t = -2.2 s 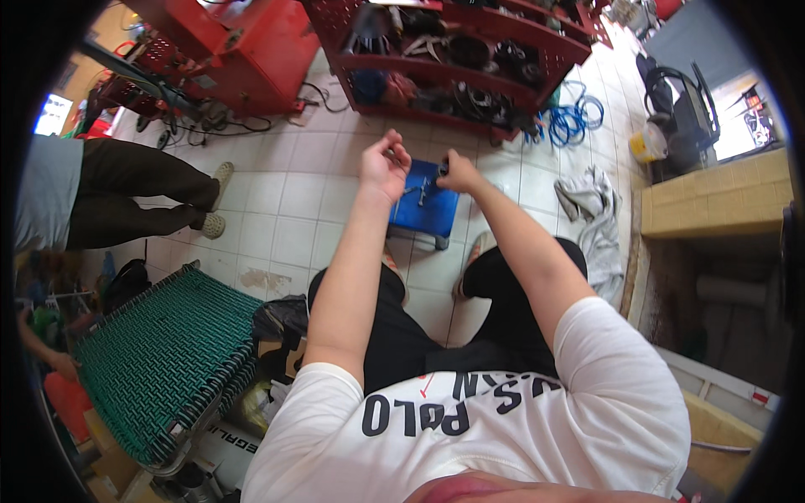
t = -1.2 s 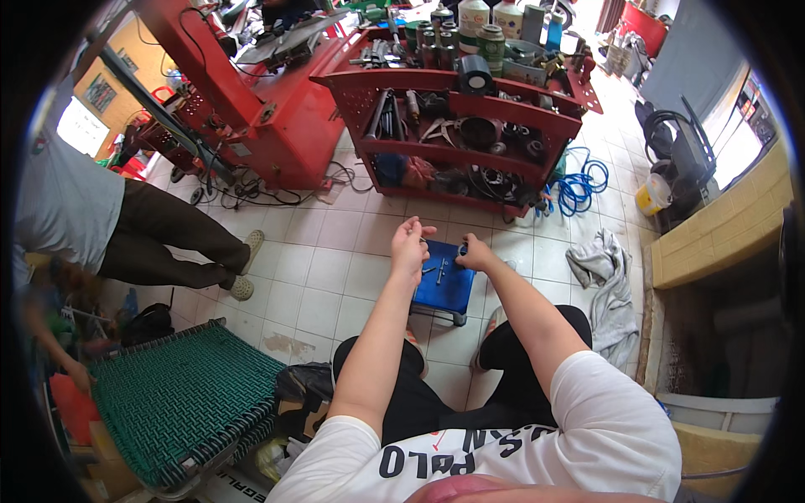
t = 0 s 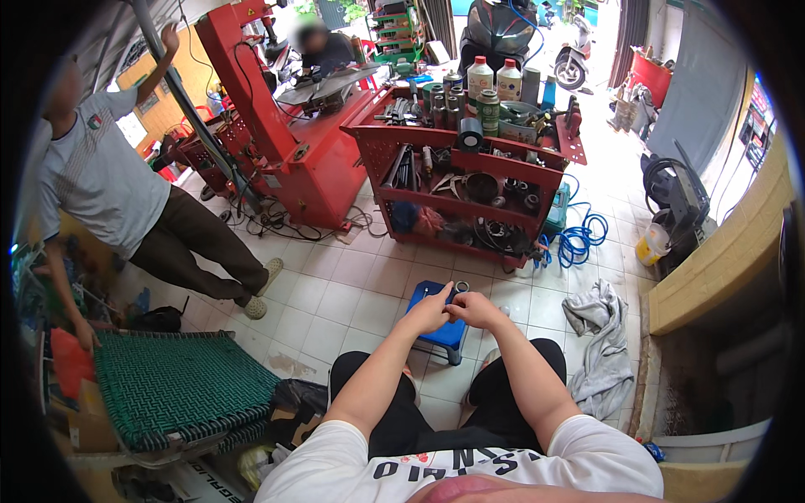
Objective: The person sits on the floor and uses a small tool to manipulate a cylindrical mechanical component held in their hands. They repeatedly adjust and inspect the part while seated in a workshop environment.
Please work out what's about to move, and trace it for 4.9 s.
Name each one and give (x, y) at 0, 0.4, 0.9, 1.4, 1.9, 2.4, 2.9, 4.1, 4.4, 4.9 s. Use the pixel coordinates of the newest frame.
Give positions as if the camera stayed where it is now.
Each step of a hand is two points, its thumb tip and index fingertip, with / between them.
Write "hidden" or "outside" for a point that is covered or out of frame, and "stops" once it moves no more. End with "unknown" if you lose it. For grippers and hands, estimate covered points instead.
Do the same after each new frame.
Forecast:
left hand: (448, 314)/(450, 282) (451, 314)/(454, 282) (454, 307)/(450, 299) (454, 297)/(451, 304) (454, 285)/(456, 289) (455, 289)/(455, 290) (455, 287)/(454, 287) stops
right hand: (449, 308)/(455, 314) (452, 307)/(458, 315) (458, 299)/(460, 307) (457, 293)/(458, 297) (458, 287)/(457, 286) (462, 281)/(460, 294) (463, 283)/(463, 294) (460, 284)/(458, 292) (457, 288)/(458, 290) (455, 289)/(457, 290)

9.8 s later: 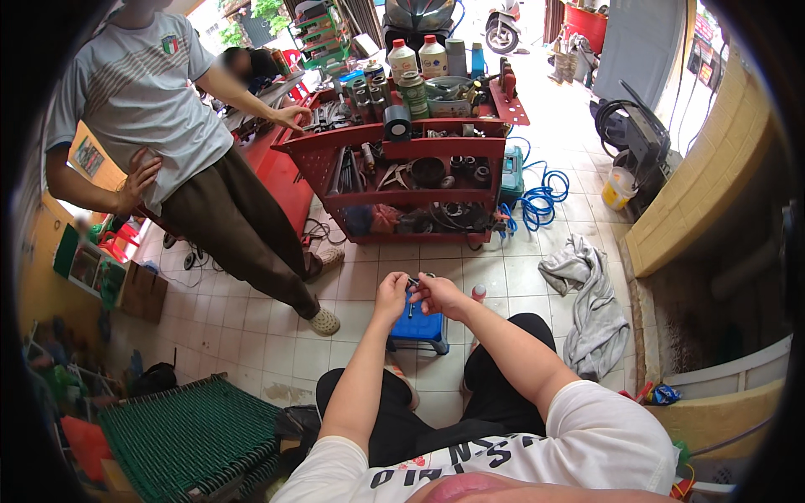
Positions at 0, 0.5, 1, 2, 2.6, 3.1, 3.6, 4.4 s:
small metal bolt-like part: (413, 280) (413, 280) (415, 282) (415, 282) (416, 286) (413, 282) (415, 287) (394, 289)
left hand: (404, 274)/(408, 277) (405, 274)/(410, 277) (405, 275)/(410, 277) (408, 278)/(409, 281) (410, 280)/(411, 288) (408, 275)/(412, 293) (408, 276)/(411, 294) (400, 299)/(402, 291)
right hand: (416, 280)/(416, 285) (420, 275)/(415, 286) (418, 280)/(416, 289) (419, 282)/(419, 289) (417, 284)/(419, 291) (415, 283)/(416, 291) (416, 288)/(421, 286) (426, 274)/(430, 276)

